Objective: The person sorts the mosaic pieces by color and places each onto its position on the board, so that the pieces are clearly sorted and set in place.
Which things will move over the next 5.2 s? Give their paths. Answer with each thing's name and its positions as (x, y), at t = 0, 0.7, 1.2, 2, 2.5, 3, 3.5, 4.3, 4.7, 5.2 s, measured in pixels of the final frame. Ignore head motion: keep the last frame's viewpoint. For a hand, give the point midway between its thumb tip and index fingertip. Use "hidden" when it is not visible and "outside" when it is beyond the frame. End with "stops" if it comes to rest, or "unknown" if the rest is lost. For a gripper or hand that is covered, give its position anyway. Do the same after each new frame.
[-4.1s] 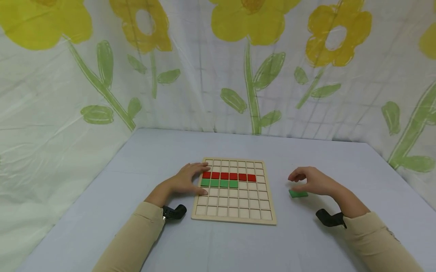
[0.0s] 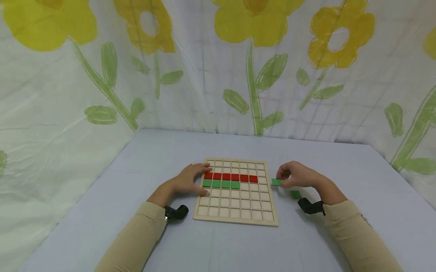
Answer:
green square mosaic tile: (276, 182) (259, 181) (250, 181) (244, 184) stops
right hand: (277, 183) (259, 182) (251, 182) (245, 185) (244, 186) (251, 185) (269, 185) (293, 192) (296, 196) (296, 196)

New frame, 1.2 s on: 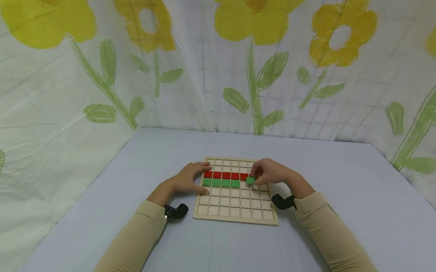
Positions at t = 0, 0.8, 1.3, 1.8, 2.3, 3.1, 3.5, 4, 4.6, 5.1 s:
right hand: (251, 181) (245, 184) (244, 185) (251, 184) (269, 185) (294, 191) (296, 195) (296, 195) (299, 194) (294, 189)

